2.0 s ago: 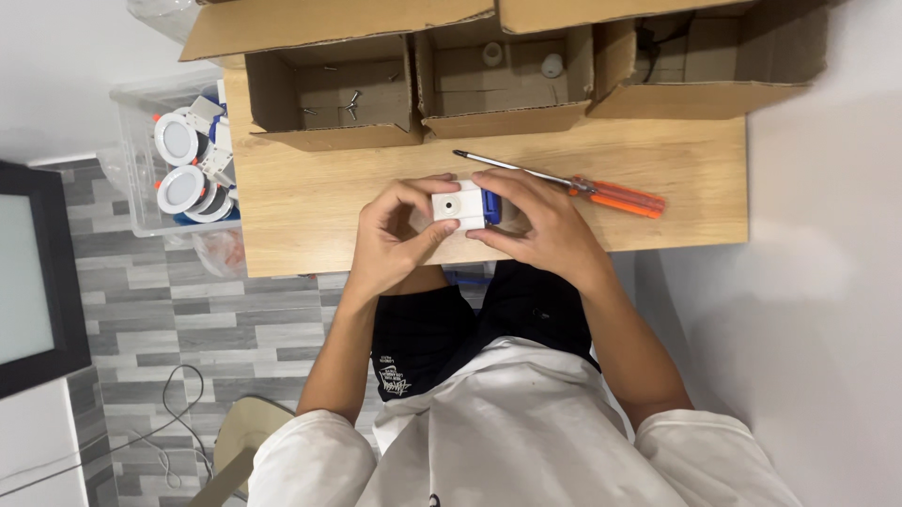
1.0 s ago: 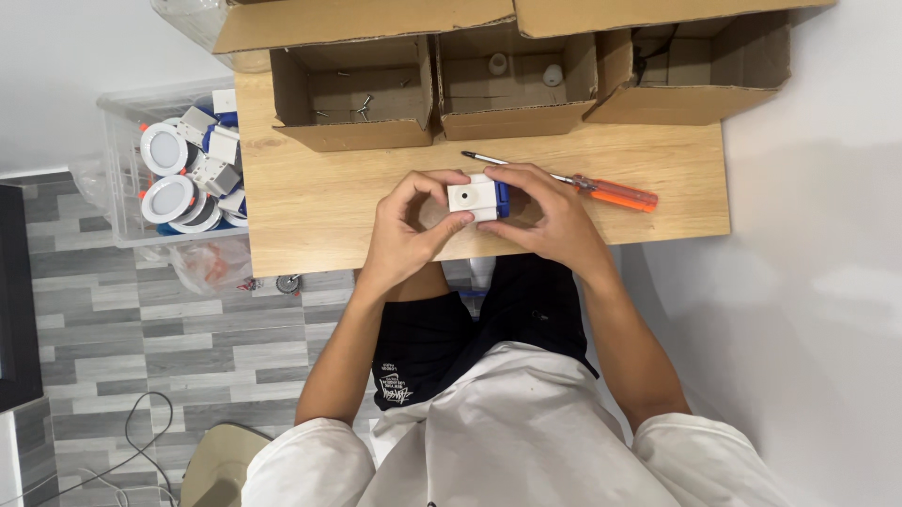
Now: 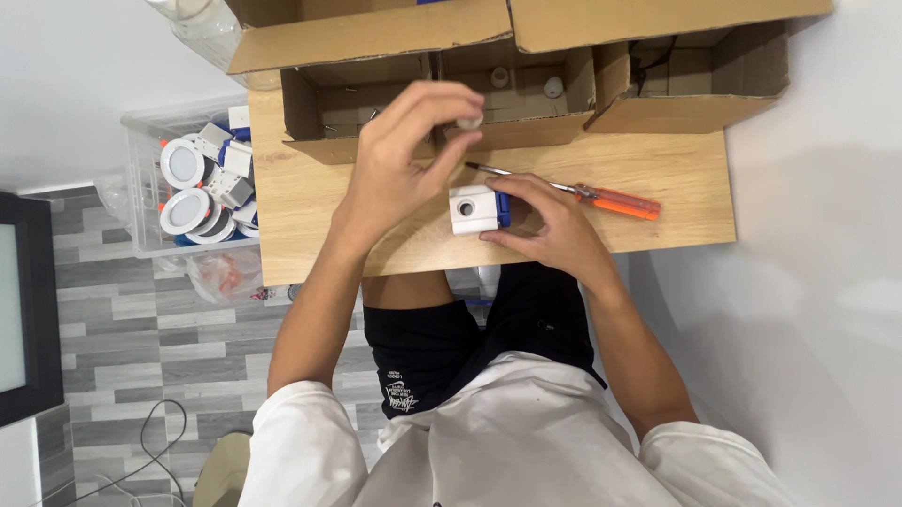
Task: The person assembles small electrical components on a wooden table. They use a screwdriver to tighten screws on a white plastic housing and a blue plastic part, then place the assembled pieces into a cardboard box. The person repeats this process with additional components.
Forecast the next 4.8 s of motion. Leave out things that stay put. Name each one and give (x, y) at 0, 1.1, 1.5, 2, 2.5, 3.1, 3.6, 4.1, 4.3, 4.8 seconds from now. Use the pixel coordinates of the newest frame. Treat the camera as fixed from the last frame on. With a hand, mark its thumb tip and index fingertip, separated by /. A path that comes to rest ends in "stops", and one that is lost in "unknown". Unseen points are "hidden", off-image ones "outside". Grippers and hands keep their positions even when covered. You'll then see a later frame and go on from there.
orange-handled screwdriver: (579, 192) (591, 196) (647, 230) (629, 235) (626, 235) stops
small white plastic cap: (469, 120) (510, 82) stops
left hand: (482, 133)/(478, 117) (506, 231)/(503, 195) (496, 227)/(496, 196) stops
right hand: (484, 238)/(489, 184) (609, 211)/(625, 195) (701, 237)/(708, 221) (682, 239)/(691, 229) (681, 226)/(683, 227) (662, 244)/(676, 226) (672, 219)/(667, 217) (659, 233)/(662, 216) (670, 221)/(663, 223) (667, 234)/(664, 213)

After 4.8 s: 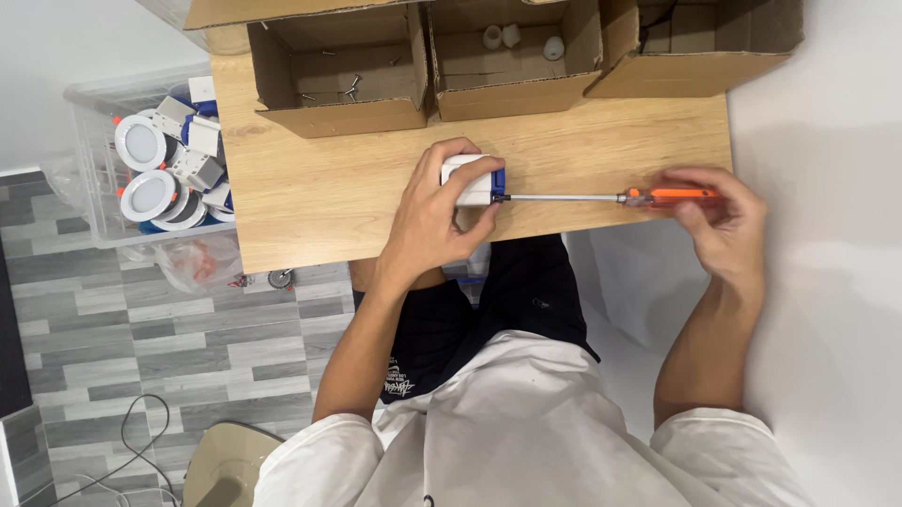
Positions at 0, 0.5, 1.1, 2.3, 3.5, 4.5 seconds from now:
orange-handled screwdriver: (627, 197) (630, 198) (629, 200) (629, 203) (634, 202) (650, 237)
left hand: (496, 201)/(497, 162) (492, 202)/(496, 161) (491, 202)/(493, 156) (486, 205)/(490, 159) (487, 203)/(491, 160) (454, 178)/(448, 182)
right hand: (674, 199)/(670, 177) (668, 213)/(688, 190) (671, 204)/(685, 187) (672, 193)/(677, 185) (668, 222)/(693, 201) (709, 240)/(696, 234)

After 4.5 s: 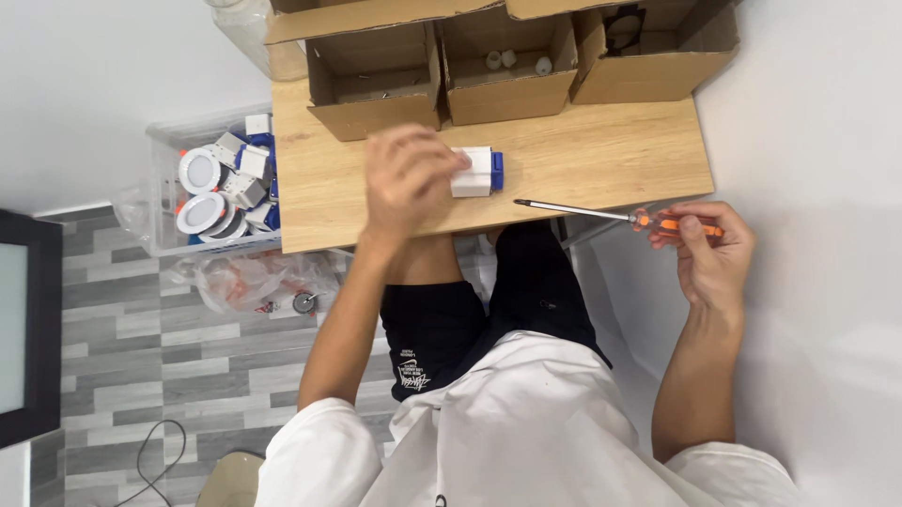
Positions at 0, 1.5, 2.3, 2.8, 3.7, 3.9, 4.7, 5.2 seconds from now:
orange-handled screwdriver: (636, 218) (641, 218) (624, 203) (615, 214) (606, 205) stops
left hand: (464, 161)/(458, 160) (500, 189)/(483, 148) (494, 185)/(462, 185) (496, 183)/(485, 160) stops
right hand: (685, 214)/(675, 214) (669, 234)/(680, 218) (673, 196)/(676, 191) (665, 205)/(669, 199) (639, 215)/(649, 200) (646, 202)/(639, 188) (645, 196)/(646, 188) (652, 181)/(644, 186)

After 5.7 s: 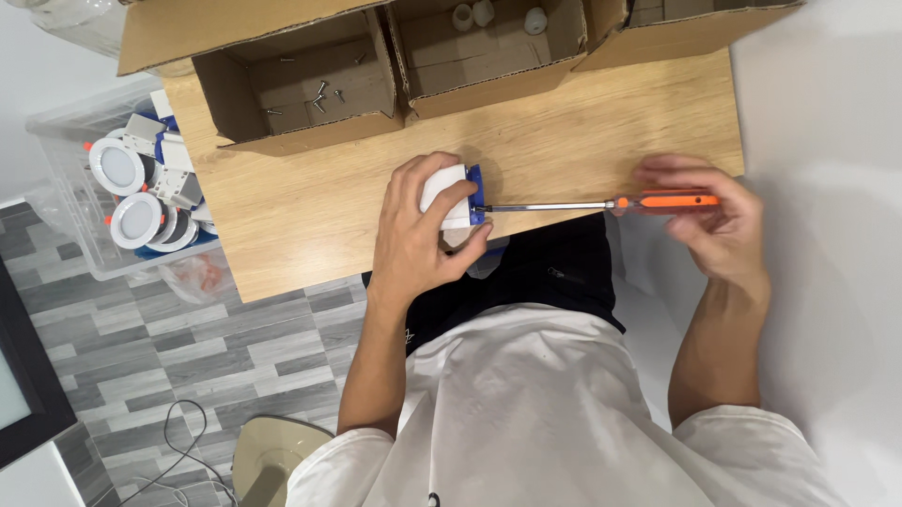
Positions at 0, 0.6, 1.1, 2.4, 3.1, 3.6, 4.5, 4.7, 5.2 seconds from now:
orange-handled screwdriver: (616, 204) (621, 206) (617, 210) (617, 211) (622, 206) (635, 218) (643, 210) (638, 189) (642, 192)
small metal screw: (479, 208) (480, 209) (479, 211) (481, 211) (479, 209) (480, 228) (333, 96) stops
left hand: (488, 217)/(473, 188) (473, 210)/(471, 187) (472, 209)/(470, 186) (472, 210)/(470, 186) (469, 209)/(470, 193) (504, 231)/(490, 220) (423, 189)/(407, 160) (477, 230)/(445, 156) (482, 211)/(457, 178)
right hand: (667, 214)/(664, 184) (667, 219)/(688, 197) (667, 208)/(666, 194) (664, 198)/(666, 188) (666, 201)/(668, 191) (690, 217)/(688, 204) (703, 213)/(694, 197) (696, 211)/(695, 188) (726, 192)/(716, 181)

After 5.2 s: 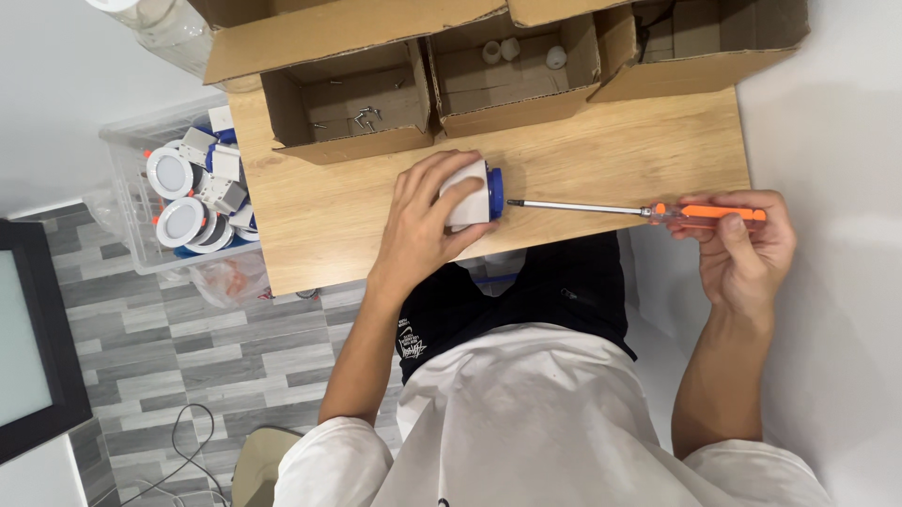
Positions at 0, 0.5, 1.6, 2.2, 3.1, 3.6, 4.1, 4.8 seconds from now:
orange-handled screwdriver: (651, 213) (647, 228) (638, 222) (632, 222) stops
left hand: (499, 219)/(478, 187) (498, 227)/(490, 210) (497, 226)/(496, 209) stops
right hand: (730, 214)/(721, 205) (726, 229)/(718, 217) (718, 217)/(703, 211) (685, 236)/(699, 214) (670, 244)/(690, 221) (684, 226)/(688, 207) (684, 210)/(669, 203) (685, 210)/(666, 210)

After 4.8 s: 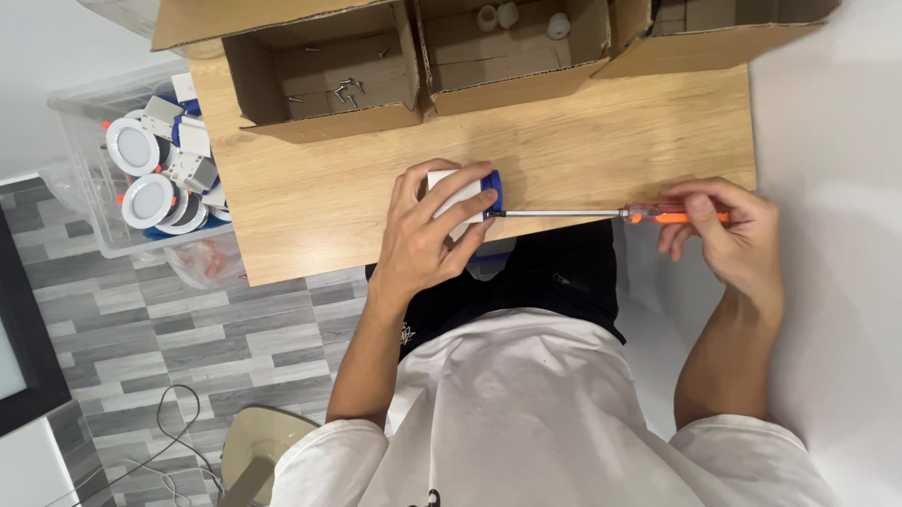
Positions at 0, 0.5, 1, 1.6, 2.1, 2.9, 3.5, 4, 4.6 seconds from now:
orange-handled screwdriver: (629, 213) (632, 213) (632, 211) (633, 211) (628, 215) (642, 215) (658, 199) (649, 187) (655, 188)
small metal screw: (495, 214) (498, 214) (493, 213) (493, 213) (491, 213) (491, 210) (402, 133) hidden hidden
left hand: (490, 211)/(492, 197) (486, 209)/(499, 196) (489, 210)/(499, 197) (487, 211)/(498, 197) (485, 213)/(496, 202) (492, 210)/(494, 204) (395, 139)/(398, 143) (409, 152)/(401, 145) (488, 217)/(462, 186)
right hand: (690, 196)/(669, 195) (678, 226)/(686, 195) (675, 223)/(692, 205) (675, 220)/(687, 203) (673, 209)/(679, 196) (697, 211)/(696, 203) (707, 207)/(721, 194) (686, 213)/(708, 186) (714, 208)/(718, 192)

